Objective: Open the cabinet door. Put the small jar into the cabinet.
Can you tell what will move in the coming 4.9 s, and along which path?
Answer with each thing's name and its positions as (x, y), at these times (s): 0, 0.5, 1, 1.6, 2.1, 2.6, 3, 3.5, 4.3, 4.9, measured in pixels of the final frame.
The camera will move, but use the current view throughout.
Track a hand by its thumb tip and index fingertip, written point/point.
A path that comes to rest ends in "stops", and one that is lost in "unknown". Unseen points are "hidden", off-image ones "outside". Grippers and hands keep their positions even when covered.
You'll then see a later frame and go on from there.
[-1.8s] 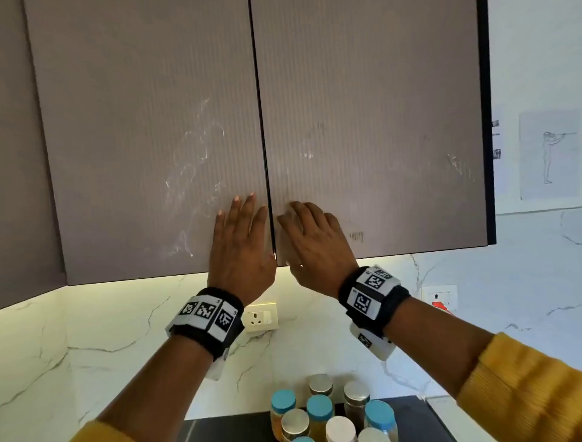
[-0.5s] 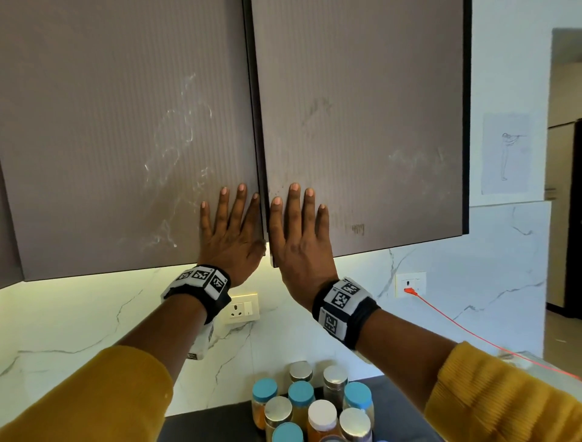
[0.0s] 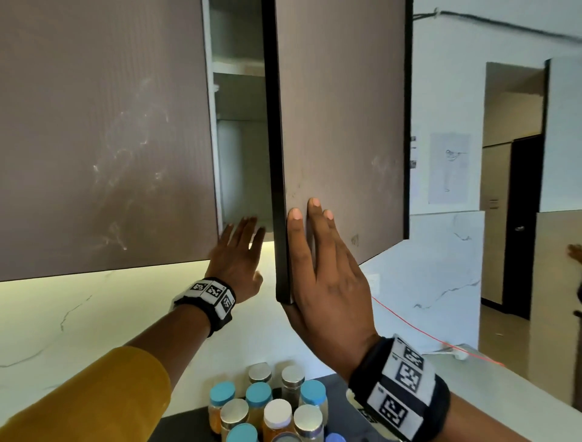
brown cabinet door: (341, 132) (426, 155) (509, 130) (527, 105) (532, 98) (535, 98) (540, 103) (435, 133) stops
left hand: (263, 277)/(260, 227) (275, 277)/(275, 238) (282, 279)/(278, 239) (286, 286)/(273, 241) (287, 288)/(273, 243) (287, 288)/(275, 242) (288, 286)/(276, 240) (305, 281)/(302, 260) outside outside
right hand: (289, 282)/(302, 217) (450, 307)/(502, 237) outside outside outside outside outside (468, 311)/(465, 286) outside outside

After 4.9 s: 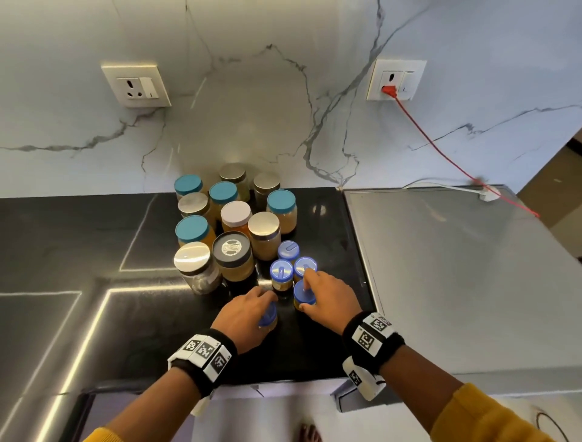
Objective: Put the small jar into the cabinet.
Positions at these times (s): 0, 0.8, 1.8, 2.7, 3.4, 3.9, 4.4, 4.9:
small blue-lidded jar of yellow spice: (304, 294) (296, 76) outside outside outside outside outside outside
small blue-lidded jar of brown masala: (267, 315) (230, 96) outside outside outside outside outside outside
left hand: (276, 326)/(278, 297) (258, 107)/(241, 29) outside outside outside outside outside outside
right hand: (298, 305)/(307, 289) (289, 99)/(310, 51) outside outside outside outside outside outside

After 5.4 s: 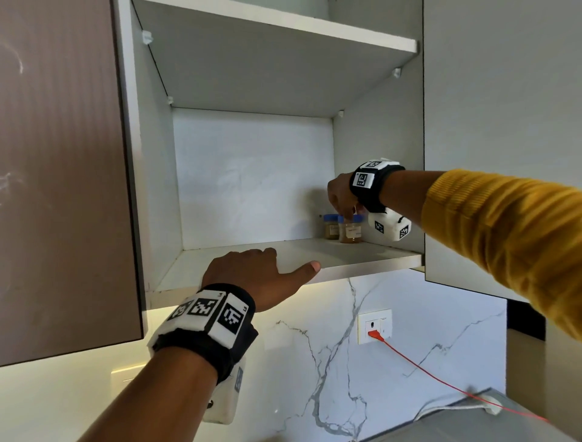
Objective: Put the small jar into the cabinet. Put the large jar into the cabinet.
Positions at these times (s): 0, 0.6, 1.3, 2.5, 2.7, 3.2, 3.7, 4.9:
left hand: (317, 264)/(276, 273) (317, 266)/(277, 264) (319, 264)/(286, 270) outside outside outside outside outside
right hand: (355, 219)/(351, 213) (354, 220)/(349, 217) (307, 207)/(319, 205) outside outside outside outside outside

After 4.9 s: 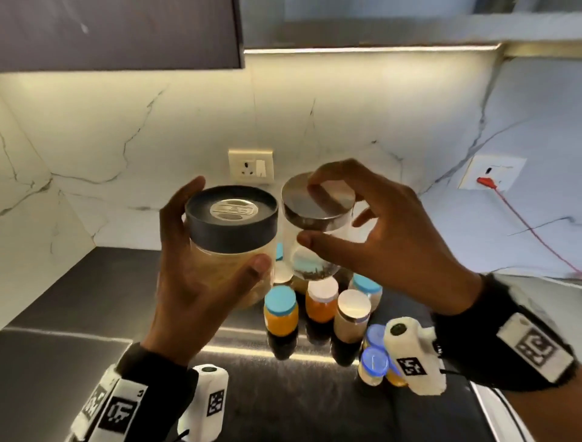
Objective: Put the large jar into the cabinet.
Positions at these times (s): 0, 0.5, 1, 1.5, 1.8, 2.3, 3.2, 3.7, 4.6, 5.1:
wide jar with dark grey lid: (233, 244) (279, 1) outside outside outside outside outside outside outside (350, 1)
nearly empty steel-lidded glass jar: (316, 224) outside outside outside outside outside outside stops
left hand: (265, 269)/(203, 186) outside outside outside outside outside outside outside/(337, 23) (388, 5)/(330, 55) (391, 3)/(332, 54)
right hand: (305, 234)/(317, 182) outside outside outside outside outside outside outside outside outside

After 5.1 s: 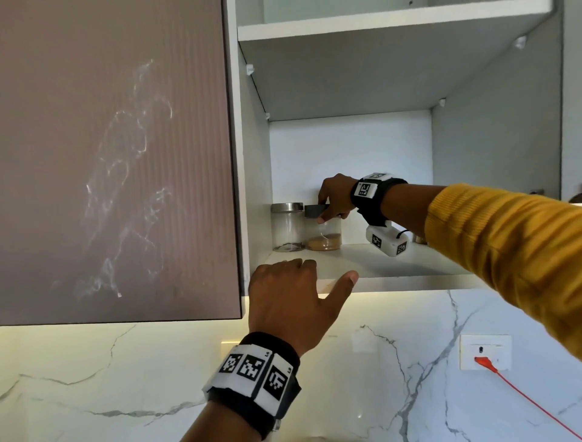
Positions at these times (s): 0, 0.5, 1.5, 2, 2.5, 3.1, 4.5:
left hand: (355, 274)/(315, 289) (353, 274)/(315, 284) outside outside outside outside outside
right hand: (320, 220)/(329, 212) (314, 192)/(323, 189) outside outside outside outside outside

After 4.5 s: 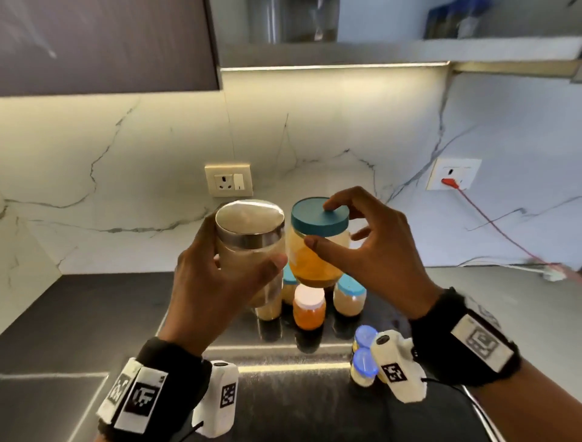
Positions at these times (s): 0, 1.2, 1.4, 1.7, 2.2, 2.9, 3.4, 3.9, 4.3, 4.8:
steel-lidded jar of brown powder: (250, 251) outside outside outside outside outside outside outside (415, 4) (409, 6)
teal-lidded jar of turmeric: (319, 241) outside outside outside outside outside stops
left hand: (278, 265)/(245, 212) outside outside outside outside outside/(293, 3) (376, 22)/(317, 56) (371, 25)/(319, 57) (369, 31)/(317, 63) (369, 32)/(316, 62)
right hand: (308, 238)/(330, 206) outside outside outside outside outside outside outside outside outside

